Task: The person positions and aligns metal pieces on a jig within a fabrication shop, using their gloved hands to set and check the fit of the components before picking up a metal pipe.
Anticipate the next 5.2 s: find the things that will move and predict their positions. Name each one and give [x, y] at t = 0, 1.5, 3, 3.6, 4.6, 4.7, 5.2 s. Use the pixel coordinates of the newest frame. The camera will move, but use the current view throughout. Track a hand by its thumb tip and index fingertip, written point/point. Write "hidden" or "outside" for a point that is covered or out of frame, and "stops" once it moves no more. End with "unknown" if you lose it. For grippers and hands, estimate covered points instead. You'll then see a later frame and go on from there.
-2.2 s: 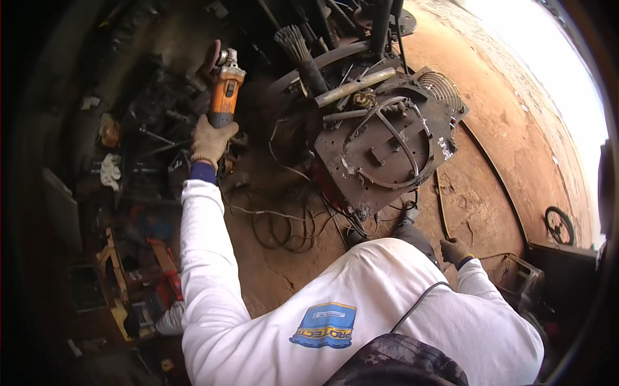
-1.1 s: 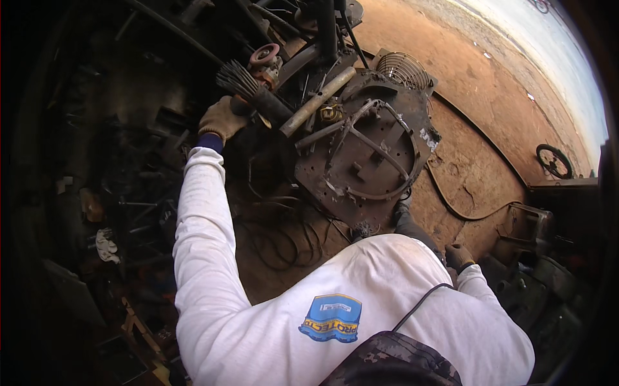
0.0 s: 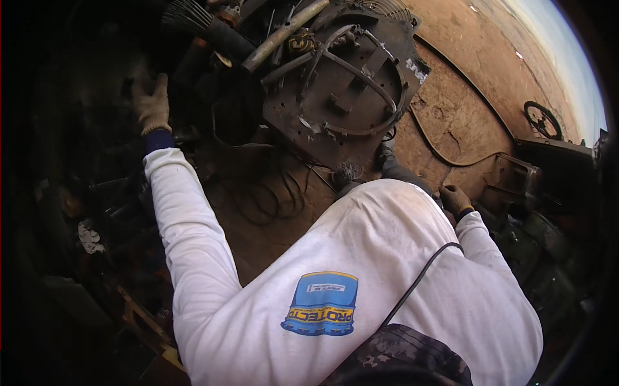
short metal tube piece: [338, 102] [348, 128] [312, 123] [315, 117] [317, 117] stops
left hand: [163, 75]/[145, 72] [385, 173]/[383, 155] [310, 129]/[310, 117] [299, 129]/[299, 116] [311, 125]/[310, 119] [315, 121]/[317, 119] [318, 118]/[318, 119]
right hand: [440, 187]/[443, 190] [362, 184]/[356, 170] [430, 158]/[430, 157] [394, 182]/[396, 173] [321, 132]/[332, 124] [322, 131]/[333, 124] [322, 131]/[330, 113]

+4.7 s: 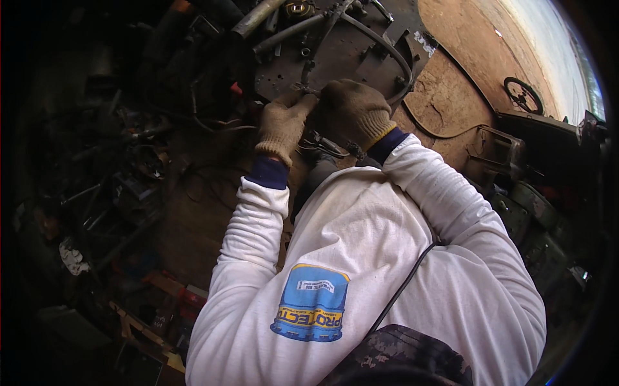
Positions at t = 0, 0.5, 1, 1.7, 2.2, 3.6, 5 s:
right hand: [322, 107]/[332, 99] [326, 107]/[331, 87] [407, 140]/[412, 124] [403, 141]/[406, 124] [402, 142]/[404, 126] [323, 108]/[331, 99] [355, 115]/[357, 90]

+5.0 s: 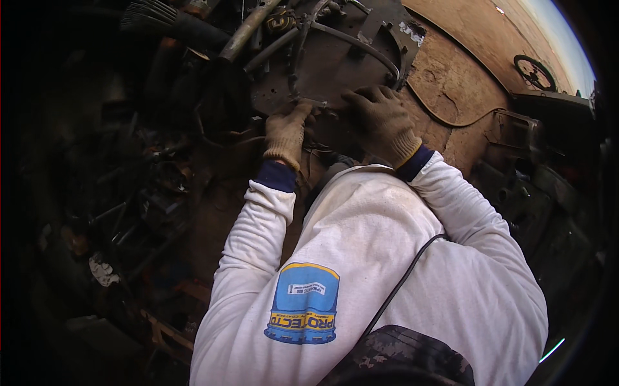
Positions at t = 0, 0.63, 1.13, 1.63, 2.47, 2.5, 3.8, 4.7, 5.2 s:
right hand: [350, 118]/[349, 93] [353, 118]/[352, 93] [364, 118]/[363, 91] [363, 119]/[362, 92] [352, 117]/[349, 97] [352, 118]/[349, 98] [353, 118]/[350, 101] [326, 116]/[326, 96] [319, 121]/[330, 104]

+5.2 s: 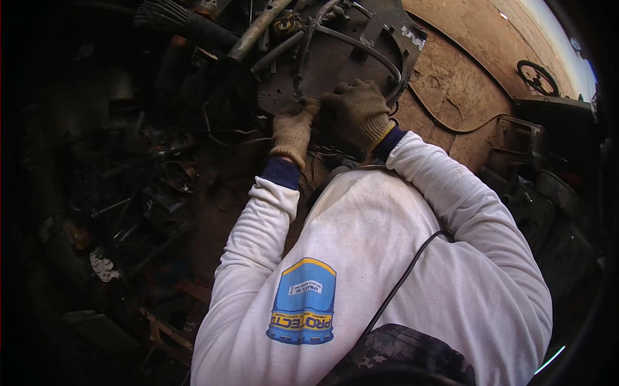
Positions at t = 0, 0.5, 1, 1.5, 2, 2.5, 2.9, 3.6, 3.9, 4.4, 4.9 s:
left hand: [317, 103]/[316, 105] [317, 106]/[316, 106] [317, 104]/[314, 112] [315, 100]/[312, 111] [303, 103]/[300, 109] [304, 101]/[300, 107] [311, 100]/[305, 103] [313, 99]/[306, 107] stops
right hand: [323, 121]/[334, 105] [351, 121]/[352, 94] [427, 155]/[432, 150] [420, 178]/[424, 176] [432, 160]/[433, 159] [438, 160]/[439, 158] [432, 159]/[433, 158] [428, 156]/[430, 153] stops

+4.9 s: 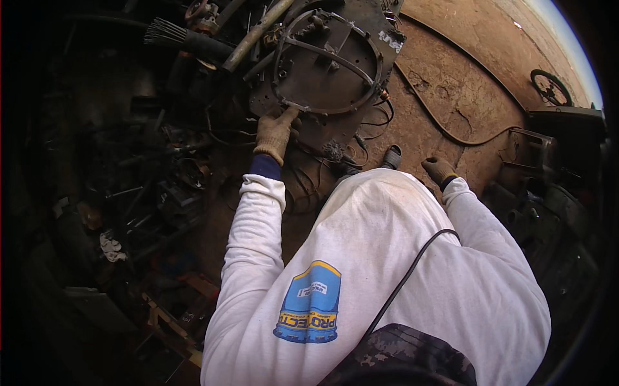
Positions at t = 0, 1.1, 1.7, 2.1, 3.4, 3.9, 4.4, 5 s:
short metal tube piece: [295, 105] [297, 106] [297, 103] [298, 102] [298, 104] [309, 98] stops
left hand: [297, 106]/[295, 115] [299, 106]/[299, 111] [300, 104]/[297, 107] [301, 104]/[300, 107] [301, 103]/[304, 102] [298, 122]/[299, 114] [283, 105]/[277, 98] [288, 90]/[280, 87]
right hand: [422, 163]/[426, 161] [349, 144]/[344, 129] [313, 119]/[316, 111] [313, 114]/[318, 110] [314, 119]/[320, 111] [318, 106]/[330, 104] [323, 111]/[330, 97] [402, 151]/[405, 139]

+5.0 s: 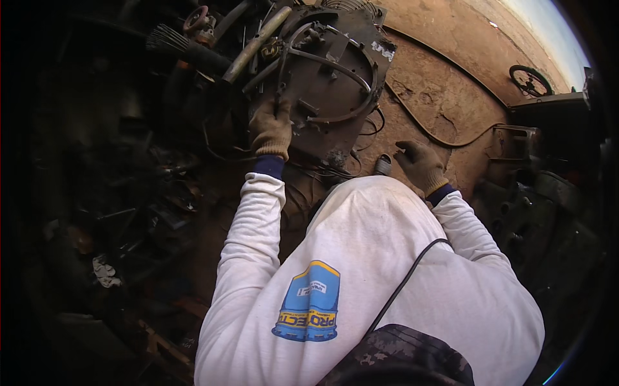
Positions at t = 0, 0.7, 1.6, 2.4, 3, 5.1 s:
round metal tube frame with crossbar: [327, 73] [327, 73] [327, 73] [327, 73] [327, 73] [320, 84]
left hand: [287, 102]/[277, 99] [281, 110]/[269, 103] [295, 164]/[286, 162] [353, 192]/[350, 194] [335, 123]/[320, 116] [270, 103]/[274, 107]
right hand: [399, 155]/[400, 143] [404, 155]/[405, 148] [422, 153]/[424, 146] [461, 130]/[462, 130] [456, 134]/[456, 133] [310, 41]/[296, 37]

